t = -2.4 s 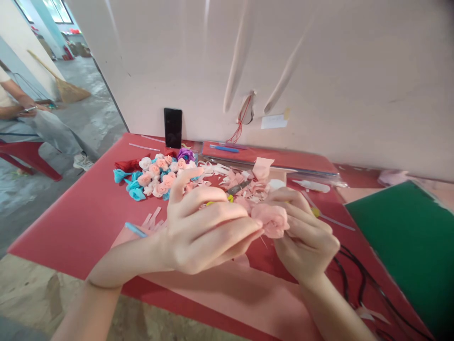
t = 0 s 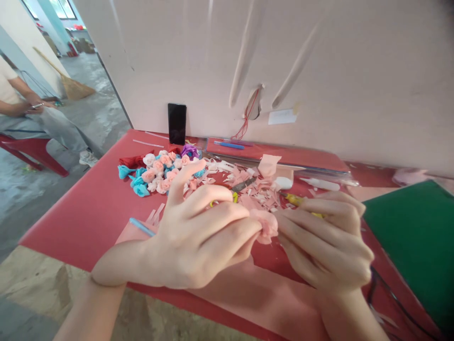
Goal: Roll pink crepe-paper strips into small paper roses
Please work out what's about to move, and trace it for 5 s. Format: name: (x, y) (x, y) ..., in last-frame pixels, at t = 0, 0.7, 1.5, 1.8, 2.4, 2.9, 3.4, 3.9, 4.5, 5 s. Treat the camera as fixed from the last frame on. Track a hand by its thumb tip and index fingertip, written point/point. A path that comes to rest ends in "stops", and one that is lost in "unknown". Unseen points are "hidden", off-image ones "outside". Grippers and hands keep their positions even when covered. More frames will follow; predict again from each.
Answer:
pink crepe-paper rose: (264, 225) (268, 231) (272, 237) (268, 237) (260, 231) (268, 232) (297, 221) (274, 211) (271, 214) (274, 202)
left hand: (242, 217)/(244, 229) (249, 224)/(248, 235) (263, 223)/(271, 227) (265, 231)/(272, 230) (257, 231)/(271, 219) (266, 228)/(273, 214) (276, 226)/(281, 219) (263, 215)/(267, 224) (259, 209)/(259, 222) (266, 209)/(269, 203)
right hand: (276, 217)/(263, 226) (278, 223)/(263, 230) (275, 218)/(266, 237) (273, 219)/(266, 236) (270, 216)/(263, 232) (271, 215)/(257, 227) (264, 218)/(263, 238) (258, 216)/(256, 236) (263, 211)/(260, 229) (274, 202)/(266, 210)

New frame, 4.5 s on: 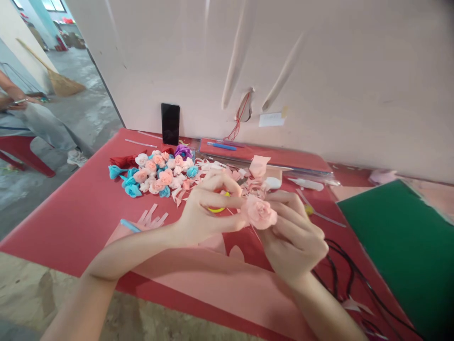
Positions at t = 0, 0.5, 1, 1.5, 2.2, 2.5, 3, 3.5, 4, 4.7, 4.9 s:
pink crepe-paper rose: (259, 212) (263, 200) (259, 189) (254, 190) (253, 188) (252, 186) (258, 214) (247, 221) (276, 239) (266, 232) (269, 231)
pink crepe-paper petal: hidden hidden hidden hidden hidden hidden (199, 238) (227, 219) (254, 221) (264, 212) (261, 212)
left hand: (248, 207)/(248, 220) (255, 207)/(257, 202) (195, 233)/(202, 232) (192, 238)/(193, 241) (192, 238)/(193, 241) (190, 236)/(190, 241) (189, 233)/(190, 239) (225, 202)/(229, 207) (260, 215)/(263, 213) (240, 201)/(249, 241) (231, 213)/(265, 238)
right hand: (252, 210)/(249, 227) (263, 201)/(254, 208) (260, 197)/(259, 205) (254, 198)/(253, 204) (253, 197)/(256, 203) (252, 195)/(253, 204) (252, 204)/(244, 213) (248, 218)/(243, 235) (260, 217)/(254, 232) (256, 215)/(257, 234) (256, 215)/(256, 234)

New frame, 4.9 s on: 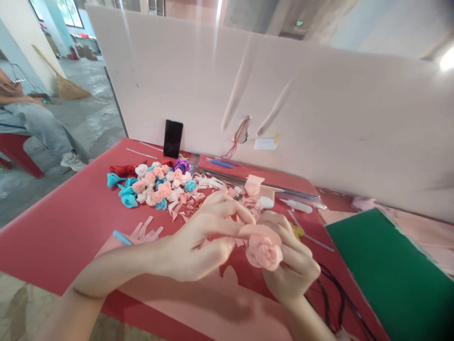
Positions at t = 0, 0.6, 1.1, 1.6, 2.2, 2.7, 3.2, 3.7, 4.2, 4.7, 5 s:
pink crepe-paper rose: (265, 252) (259, 248) (252, 243) (265, 212) (263, 221) (260, 224) (252, 221) (251, 231) (246, 257) (235, 258) (232, 256)
pink crepe-paper petal: (258, 232) (252, 229) (247, 222) (251, 212) (253, 228) (250, 228) (247, 228) hidden hidden hidden hidden
left hand: (231, 232)/(262, 258) (249, 246)/(256, 256) (248, 240)/(243, 256) (253, 223)/(260, 236) (259, 231)/(255, 236) (258, 231)/(255, 235) (255, 228)/(230, 228) (264, 243)/(237, 220) (268, 274)/(278, 232) (257, 268)/(293, 263) (253, 266)/(284, 270)
right hand: (252, 235)/(253, 254) (247, 235)/(244, 236) (246, 236)/(253, 225) (258, 229)/(261, 226) (253, 239)/(254, 237) (239, 244)/(250, 244) (232, 249)/(243, 243) (255, 245)/(256, 259) (264, 265)/(268, 292) (252, 269)/(251, 288) (251, 267)/(247, 286)

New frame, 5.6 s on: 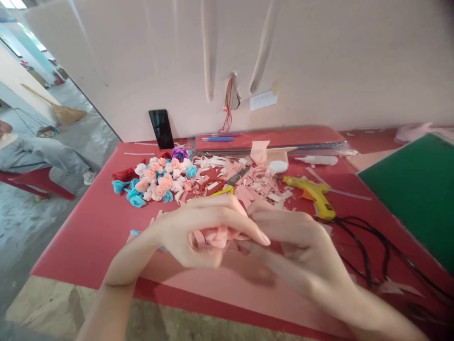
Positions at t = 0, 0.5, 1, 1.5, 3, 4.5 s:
pink crepe-paper rose: (217, 236) (221, 226) (221, 228) (224, 227) (248, 261) (255, 259)
left hand: (216, 239)/(265, 254) (222, 228)/(258, 226) (225, 234)/(270, 224) (231, 231)/(267, 217) (252, 236)/(249, 258) (234, 224)/(238, 237)
right hand: (242, 231)/(247, 260) (250, 226)/(240, 239) (244, 224)/(238, 236) (250, 225)/(242, 235) (263, 243)/(254, 264) (265, 246)/(259, 259)

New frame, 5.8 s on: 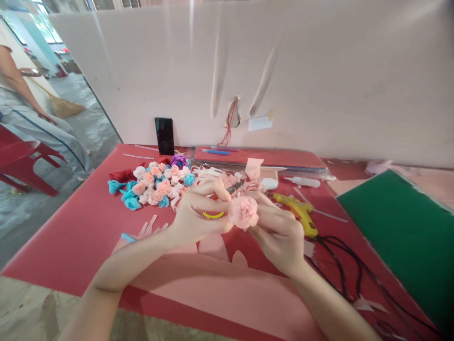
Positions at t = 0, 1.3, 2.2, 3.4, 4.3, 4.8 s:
pink crepe-paper rose: (243, 212) (261, 256) (259, 220) (252, 217) (251, 215) (236, 210)
left hand: (236, 212)/(239, 224) (261, 256)/(242, 249) (209, 227)/(216, 230) (189, 246)/(193, 252) (186, 241)/(194, 250) (197, 233)/(186, 239)
right hand: (238, 215)/(247, 240) (249, 241)/(239, 243) (252, 216)/(262, 247) (250, 214)/(264, 250) (246, 214)/(243, 233) (225, 221)/(226, 235)

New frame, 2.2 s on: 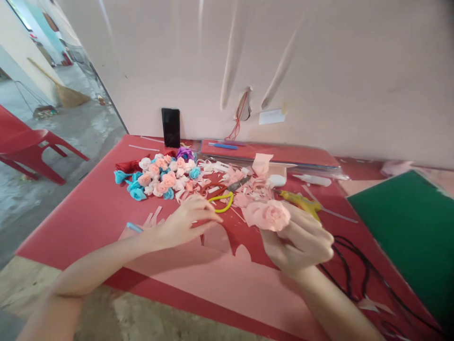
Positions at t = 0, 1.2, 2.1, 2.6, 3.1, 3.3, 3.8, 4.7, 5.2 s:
pink crepe-paper rose: (270, 215) (263, 212) (261, 209) (246, 204) (275, 223) (270, 236) (259, 241) (256, 230) (257, 226)
pink crepe-paper petal: hidden hidden hidden (207, 236) (239, 205) (244, 204) (254, 220) (252, 214) (250, 209)
left hand: (215, 221)/(221, 223) (193, 238)/(196, 243) (191, 233)/(198, 242) (203, 226)/(191, 231) (243, 217)/(247, 213) (240, 207)/(252, 210) (244, 225)/(270, 228) (249, 224)/(266, 222) (244, 225)/(243, 236)
right hand: (262, 211)/(273, 242) (260, 209)/(274, 245) (255, 209)/(252, 228) (233, 215)/(234, 228) (260, 219)/(253, 233) (261, 216)/(248, 218) (256, 219)/(246, 230) (255, 216)/(253, 237) (250, 215)/(256, 240)

